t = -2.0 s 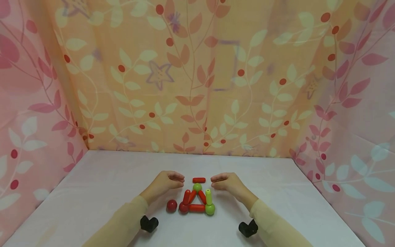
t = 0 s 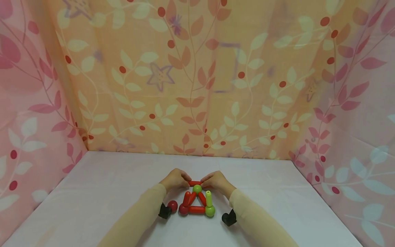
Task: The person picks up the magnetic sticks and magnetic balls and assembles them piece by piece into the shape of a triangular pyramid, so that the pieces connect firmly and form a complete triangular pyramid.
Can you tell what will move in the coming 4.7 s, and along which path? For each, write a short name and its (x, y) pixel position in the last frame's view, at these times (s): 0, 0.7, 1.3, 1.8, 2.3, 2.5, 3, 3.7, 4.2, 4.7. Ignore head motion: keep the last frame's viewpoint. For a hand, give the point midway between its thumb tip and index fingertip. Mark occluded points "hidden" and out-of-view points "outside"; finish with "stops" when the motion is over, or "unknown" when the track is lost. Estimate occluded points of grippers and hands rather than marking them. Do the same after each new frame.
left hand: (190, 186) (190, 182) (191, 175) (194, 172) (196, 176) (197, 178) (196, 179) (187, 187) (187, 193) (188, 195)
right hand: (200, 185) (200, 181) (200, 178) (197, 178) (198, 182) (198, 184) (199, 185) (208, 191) (207, 194) (206, 194)

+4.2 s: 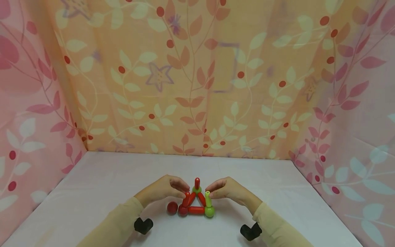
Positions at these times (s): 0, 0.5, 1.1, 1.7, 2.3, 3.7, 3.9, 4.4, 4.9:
left hand: (186, 194) (187, 195) (188, 195) (189, 191) (195, 182) (191, 188) stops
right hand: (207, 194) (206, 194) (204, 194) (204, 191) (199, 183) (202, 189) stops

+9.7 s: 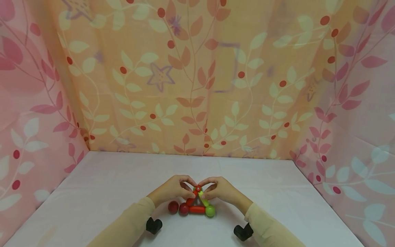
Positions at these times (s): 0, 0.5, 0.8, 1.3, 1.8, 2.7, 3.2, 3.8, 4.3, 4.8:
dark red magnetic ball: (173, 207) (173, 207) (173, 207) (173, 207) (173, 207) (173, 207) (174, 207) (175, 199) (179, 193) (183, 186)
left hand: (195, 193) (195, 193) (194, 191) (181, 192) (175, 200) (174, 207) (174, 208) (174, 201) (179, 193) (184, 186)
right hand: (198, 193) (199, 193) (201, 192) (210, 191) (213, 196) (210, 207) stops

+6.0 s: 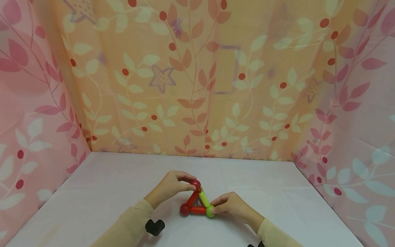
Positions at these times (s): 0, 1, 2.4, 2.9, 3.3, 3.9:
right hand: (210, 210) (210, 209) (203, 197) stops

